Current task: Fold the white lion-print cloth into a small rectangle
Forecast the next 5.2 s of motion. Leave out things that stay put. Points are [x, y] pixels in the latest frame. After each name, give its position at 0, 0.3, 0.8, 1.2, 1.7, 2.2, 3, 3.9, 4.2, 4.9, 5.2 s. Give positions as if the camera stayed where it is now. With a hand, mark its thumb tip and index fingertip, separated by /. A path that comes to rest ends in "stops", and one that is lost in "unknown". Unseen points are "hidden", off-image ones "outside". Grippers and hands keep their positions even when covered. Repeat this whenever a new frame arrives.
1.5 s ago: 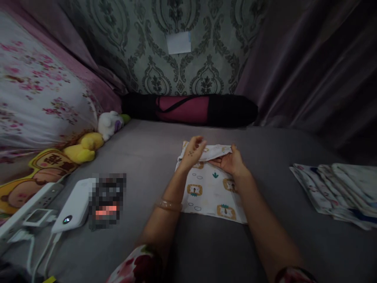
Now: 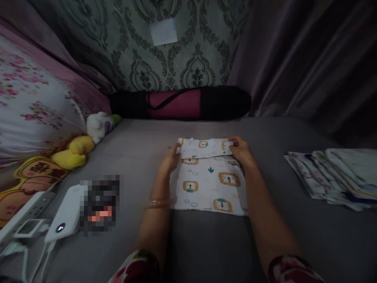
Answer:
left hand: [177, 155]/[180, 146] [181, 148]/[181, 143] [178, 150]/[177, 145] [182, 146]/[180, 141] [192, 150]/[185, 143] [191, 151]/[183, 144] unknown
right hand: [231, 147]/[226, 140] [229, 145]/[222, 142] [228, 148]/[223, 144] [226, 146]/[223, 139] [213, 150]/[222, 143] [202, 151]/[205, 143] [190, 148]/[195, 141] [172, 148]/[177, 140] [177, 144]/[178, 139] [196, 147]/[198, 140] [208, 145]/[213, 138]

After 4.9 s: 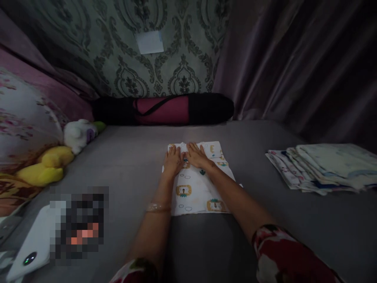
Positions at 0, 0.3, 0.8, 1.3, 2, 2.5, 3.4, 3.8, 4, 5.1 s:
white lion-print cloth: [197, 178] [197, 178] [200, 178] [197, 178] [199, 182] [199, 181] [204, 199] [202, 180] [202, 178] [200, 170]
left hand: [183, 154]/[180, 148] [184, 154]/[178, 148] [181, 153]/[176, 147] [171, 159]/[166, 152] [166, 205]/[165, 201] [159, 208]/[164, 202] [152, 228]/[156, 221] [155, 184]/[157, 178] [159, 174]/[159, 169] [168, 158]/[168, 156]
right hand: [187, 152]/[188, 144] [198, 149]/[202, 142] [207, 149]/[209, 142] [236, 175]/[234, 172] [246, 212]/[233, 198] [252, 203]/[238, 195] [273, 232]/[256, 221] [251, 178]/[246, 174] [245, 169]/[241, 166] [228, 157]/[229, 159]

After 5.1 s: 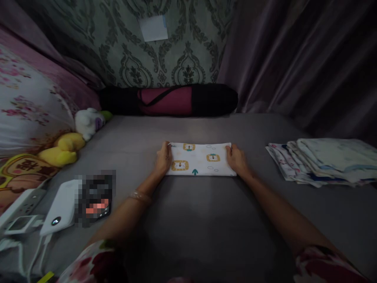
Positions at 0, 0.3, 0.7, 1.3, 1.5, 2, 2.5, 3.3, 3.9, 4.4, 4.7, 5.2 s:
left hand: [170, 146]/[171, 145] [170, 147]/[171, 148] [170, 148]/[166, 150] [168, 171]/[165, 174] [166, 170]/[164, 175] [165, 169]/[162, 174] [196, 159]/[197, 149] [195, 155]/[195, 147] [191, 153]/[192, 146] [193, 151]/[194, 144] [195, 156]/[195, 148] [192, 155]/[186, 146]
right hand: [228, 148]/[229, 150] [226, 148]/[229, 151] [231, 147]/[229, 155] [232, 170]/[232, 174] [232, 171]/[233, 176] [232, 171]/[236, 178] [198, 158]/[196, 148] [199, 157]/[197, 147] [197, 156]/[195, 146] [198, 155]/[197, 144] [198, 158]/[198, 148] [205, 156]/[209, 146]

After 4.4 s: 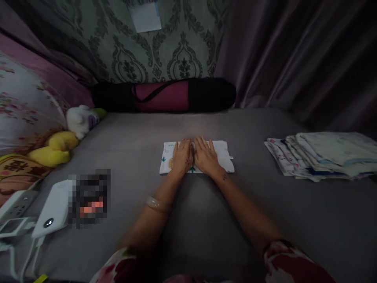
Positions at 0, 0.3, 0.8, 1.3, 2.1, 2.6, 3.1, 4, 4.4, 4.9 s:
left hand: [190, 148]/[191, 140] [193, 153]/[193, 145] [189, 152]/[184, 143] [184, 150]/[176, 143] [176, 150]/[172, 143] [182, 149]/[176, 142] [193, 154]/[188, 145] [180, 149]/[173, 142] [177, 147]/[171, 142] [184, 151]/[184, 145]
right hand: [195, 151]/[194, 140] [195, 154]/[195, 144] [203, 152]/[206, 142] [209, 149]/[214, 141] [214, 149]/[218, 141] [210, 148]/[213, 138] [199, 155]/[200, 145] [212, 148]/[215, 141] [206, 148]/[210, 139] [195, 152]/[195, 144]

